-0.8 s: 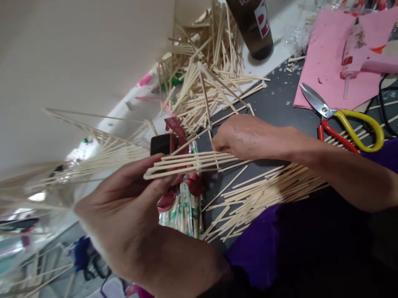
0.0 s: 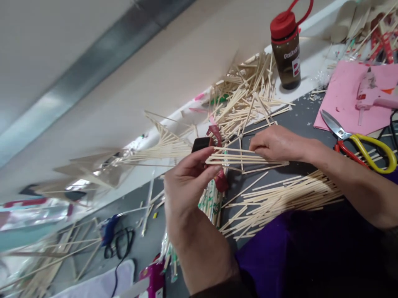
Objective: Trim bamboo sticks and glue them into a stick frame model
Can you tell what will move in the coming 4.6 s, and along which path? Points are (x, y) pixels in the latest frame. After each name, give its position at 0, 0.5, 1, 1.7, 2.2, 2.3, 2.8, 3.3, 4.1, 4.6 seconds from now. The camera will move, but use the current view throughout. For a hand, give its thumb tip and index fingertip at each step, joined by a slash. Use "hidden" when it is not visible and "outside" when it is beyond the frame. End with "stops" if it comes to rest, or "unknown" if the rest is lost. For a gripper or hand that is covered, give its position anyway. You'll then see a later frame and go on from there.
single bamboo stick: (238, 151) (219, 150) (206, 177) (209, 179) (211, 182) (214, 182) (216, 180) (217, 185) (212, 202) (220, 196)
pink hot glue gun: (371, 94) (371, 94) (371, 94) (371, 94) (371, 94) (371, 94) (374, 93) outside (282, 127) (287, 125)
left hand: (222, 166)/(213, 149) (177, 173)/(176, 170) (196, 182)/(201, 165) unknown
right hand: (259, 149)/(252, 157) (250, 163)/(244, 167) (241, 188)/(239, 188) (231, 187)/(226, 188) (388, 96)/(384, 94) (390, 96)/(391, 93) (383, 96)/(384, 81) outside unknown

